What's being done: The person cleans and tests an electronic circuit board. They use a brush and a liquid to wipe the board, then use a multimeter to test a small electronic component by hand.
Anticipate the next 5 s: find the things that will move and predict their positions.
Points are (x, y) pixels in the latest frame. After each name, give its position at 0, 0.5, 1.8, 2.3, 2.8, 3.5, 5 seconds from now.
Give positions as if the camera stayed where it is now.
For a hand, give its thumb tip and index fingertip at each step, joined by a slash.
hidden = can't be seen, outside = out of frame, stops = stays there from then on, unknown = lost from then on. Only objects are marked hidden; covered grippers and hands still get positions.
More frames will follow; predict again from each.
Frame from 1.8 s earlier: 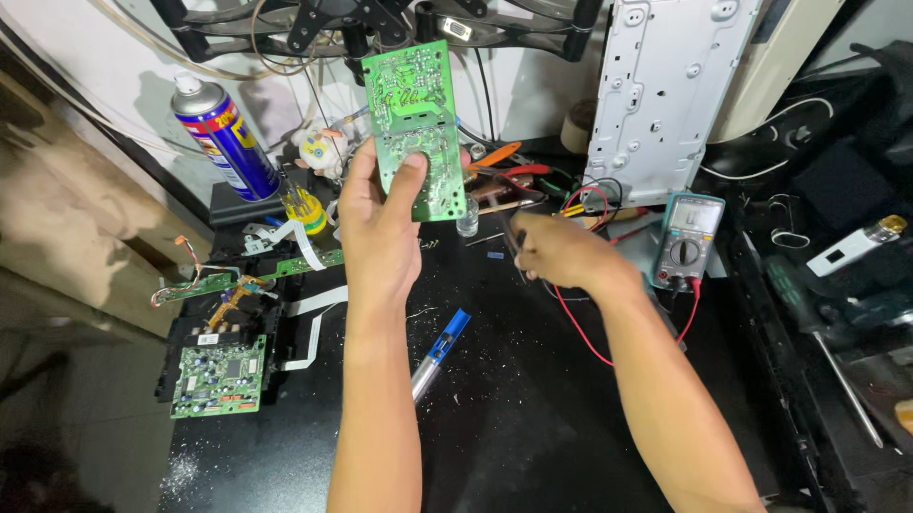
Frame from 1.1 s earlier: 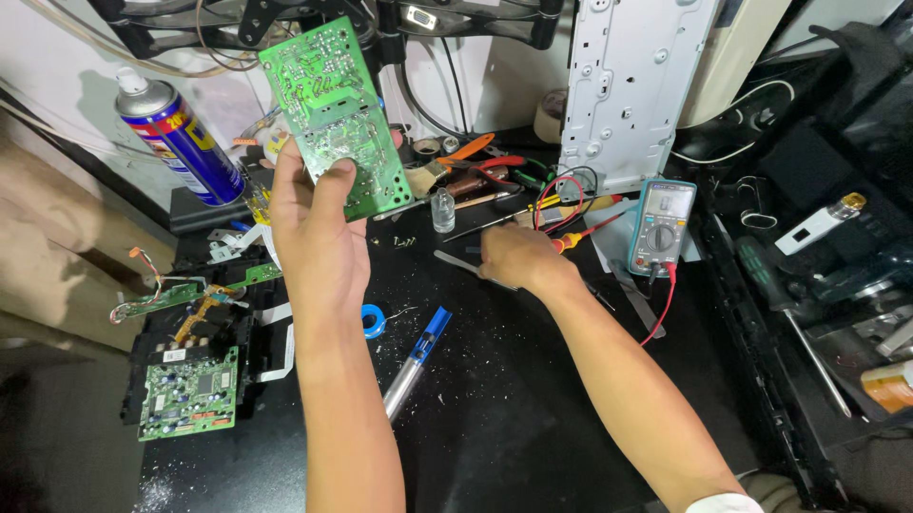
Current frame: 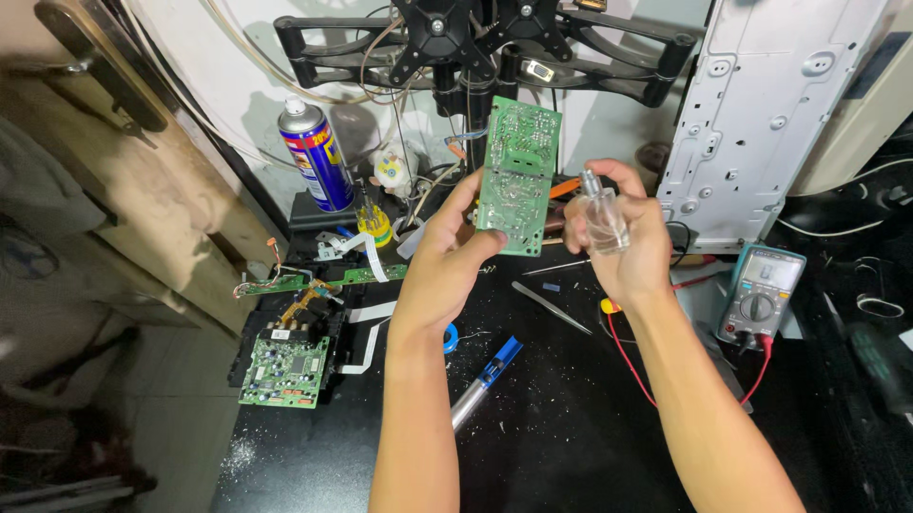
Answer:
green rectangular circuit board: (518, 175) (535, 185) (526, 179) (489, 184) (467, 175) (513, 184) (520, 179)
small clear spray bottle: (605, 217) (595, 223) (594, 220) (545, 236) (532, 246) hidden hidden
left hand: (502, 240)/(501, 167) (516, 247)/(518, 179) (511, 234)/(510, 173) (480, 193)/(489, 181) (463, 194)/(469, 172) (495, 212)/(499, 177) (468, 200)/(497, 170)
right hand: (617, 194)/(591, 165) (572, 212)/(590, 171) (582, 216)/(594, 184) (537, 238)/(553, 209) (545, 234)/(548, 216) (563, 240)/(553, 229) (556, 217)/(558, 208)

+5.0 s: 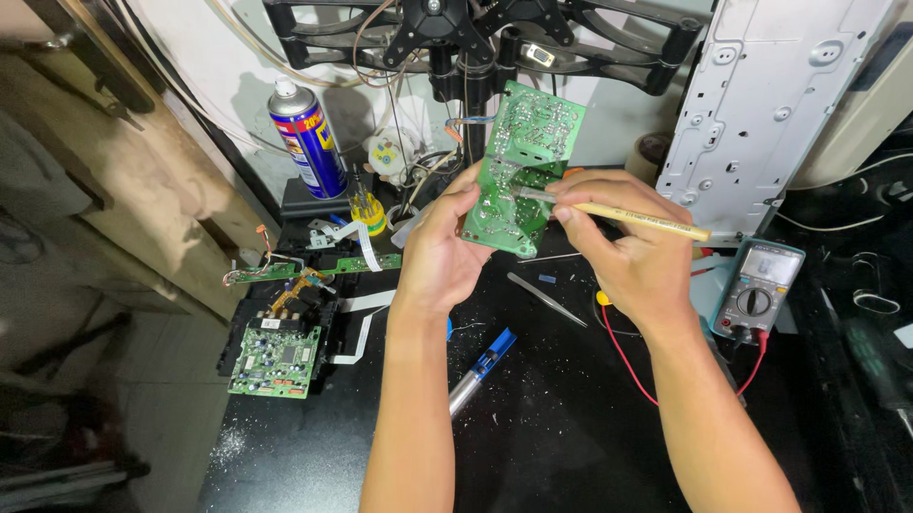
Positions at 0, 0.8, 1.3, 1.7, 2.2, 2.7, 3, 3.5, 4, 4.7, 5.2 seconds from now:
green rectangular circuit board: (524, 167) (529, 171) (527, 174) (529, 173) (523, 166) (492, 132) (506, 135) stops
thin wooden-handled brush: (611, 212) (612, 212) (601, 218) (600, 214) (632, 200) (589, 225) (603, 215) stops
left hand: (470, 189)/(500, 158) (479, 193)/(509, 162) (480, 196)/(510, 162) (481, 195)/(510, 161) (469, 190)/(497, 156) (454, 181)/(472, 141) (468, 187)/(484, 142) (469, 184)/(484, 144) (480, 188)/(494, 146) stops
right hand: (561, 207)/(563, 198) (566, 208)/(565, 195) (562, 219)/(558, 203) (560, 214)/(561, 200) (580, 200)/(588, 198) (561, 221)/(564, 194) (573, 200)/(569, 185) (566, 200)/(560, 186) (577, 198)/(571, 182) (568, 202)/(565, 188) (582, 197)/(572, 182)

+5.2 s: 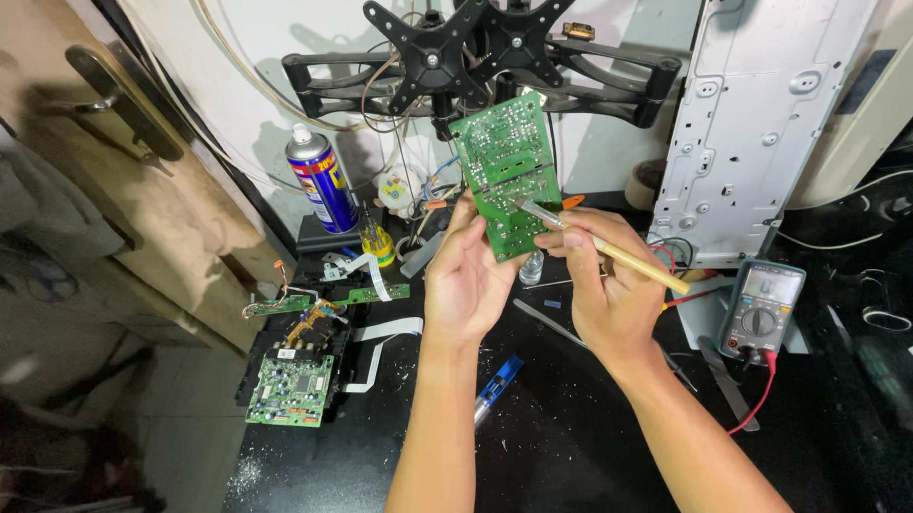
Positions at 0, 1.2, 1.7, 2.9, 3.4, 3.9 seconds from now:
green rectangular circuit board: (508, 175) (486, 167) (481, 185) (504, 191) (530, 202) (539, 206)
small clear spray bottle: (531, 268) (531, 268) (534, 270) (599, 255) (564, 249) (575, 255)
thin wooden-handled brush: (599, 244) (670, 219) (556, 263) (651, 227) (575, 276) (586, 280)
left hand: (477, 222)/(490, 186) (456, 212)/(467, 177) (486, 216)/(476, 194) (470, 215)/(486, 184) (491, 219)/(514, 194) (499, 223)/(526, 198)
right hand: (575, 231)/(566, 217) (649, 209)/(630, 214) (531, 284)/(542, 251) (623, 223)/(579, 195) (548, 258)/(557, 213) (554, 255)/(565, 219)

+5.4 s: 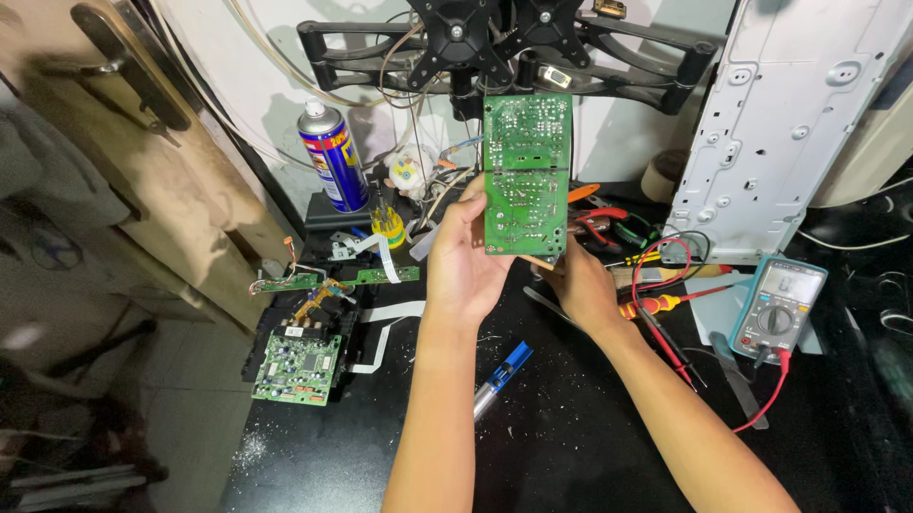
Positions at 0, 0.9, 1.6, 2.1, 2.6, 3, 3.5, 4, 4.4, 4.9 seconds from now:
green rectangular circuit board: (526, 174) (535, 163) (544, 147) stops
thin wooden-handled brush: (544, 265) (670, 241) (650, 231) (641, 232) (634, 232) (649, 228) (634, 235) stops
left hand: (478, 198)/(507, 169) (497, 196)/(516, 163) (525, 202)/(525, 168) (529, 202)/(529, 172) stops
right hand: (537, 270)/(554, 241) (626, 210)/(620, 206) (608, 216)/(618, 202) (600, 217)/(610, 204) (601, 215)/(610, 204) (606, 208)/(612, 196) (595, 217)/(604, 204) stops

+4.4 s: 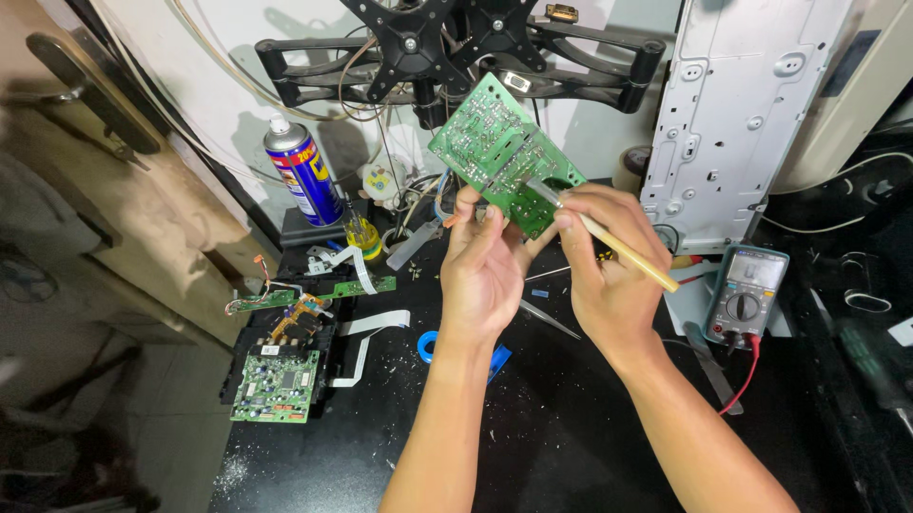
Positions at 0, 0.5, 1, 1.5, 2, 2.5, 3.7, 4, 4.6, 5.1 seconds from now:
green rectangular circuit board: (506, 154) (506, 156) (506, 155) (505, 156) (507, 156) (508, 156) (507, 154) (507, 155) (492, 151) (517, 196)
thin wooden-handled brush: (599, 232) (594, 236) (594, 233) (607, 229) (606, 228) (604, 228) (604, 231) (603, 232) (649, 213) (612, 209)
left hand: (492, 212)/(491, 183) (490, 211)/(490, 183) (494, 209)/(493, 184) (493, 211)/(491, 192) (493, 211)/(492, 183) (495, 210)/(492, 183) (492, 208)/(491, 179) (495, 209)/(491, 181) (479, 202)/(475, 165) (524, 213)/(516, 182)
right hand: (559, 213)/(564, 200) (556, 219)/(563, 206) (564, 215)/(568, 201) (566, 212)/(571, 200) (565, 211)/(572, 200) (564, 214)/(570, 203) (567, 212)/(575, 202) (571, 213)/(576, 202) (618, 191)/(615, 182) (596, 202)/(566, 204)

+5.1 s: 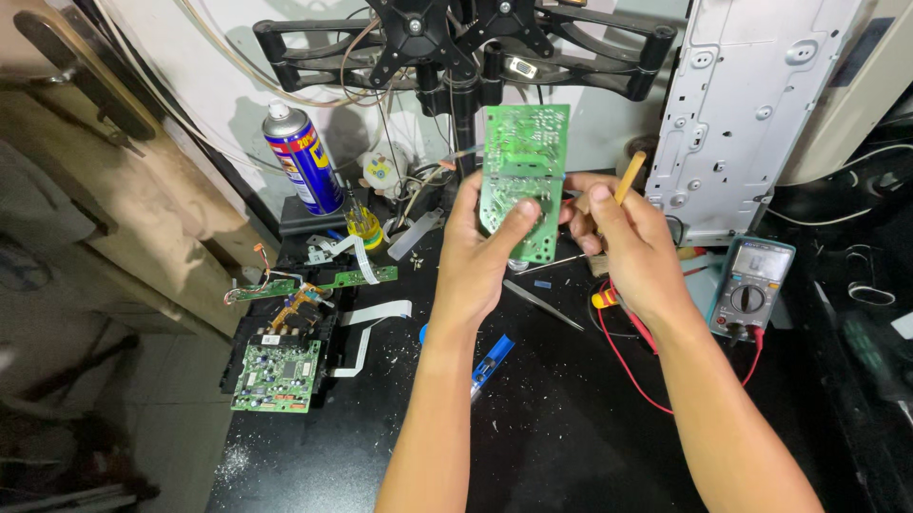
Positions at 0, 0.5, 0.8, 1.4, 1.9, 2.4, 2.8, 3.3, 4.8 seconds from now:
green rectangular circuit board: (522, 181) (529, 185) (530, 188) (531, 179) (531, 191) (531, 183) (539, 190) (561, 190) (477, 300)
thin wooden-handled brush: (619, 195) (623, 196) (623, 197) (627, 192) hidden hidden hidden hidden (559, 251)
left hand: (530, 198)/(521, 167) (519, 195)/(523, 176) (517, 194)/(525, 178) (468, 184)/(508, 165) (454, 184)/(512, 173) (504, 209)/(518, 175) (526, 205)/(528, 179) (535, 238)/(542, 181) (377, 196)/(404, 216)
right hand: (603, 188)/(571, 190) (602, 184)/(567, 193) (601, 185)/(566, 193) (637, 185)/(634, 175) (578, 244)/(565, 243) (561, 230)/(554, 218) (621, 167)/(570, 170) (591, 197)/(586, 166) (495, 287)/(493, 276)

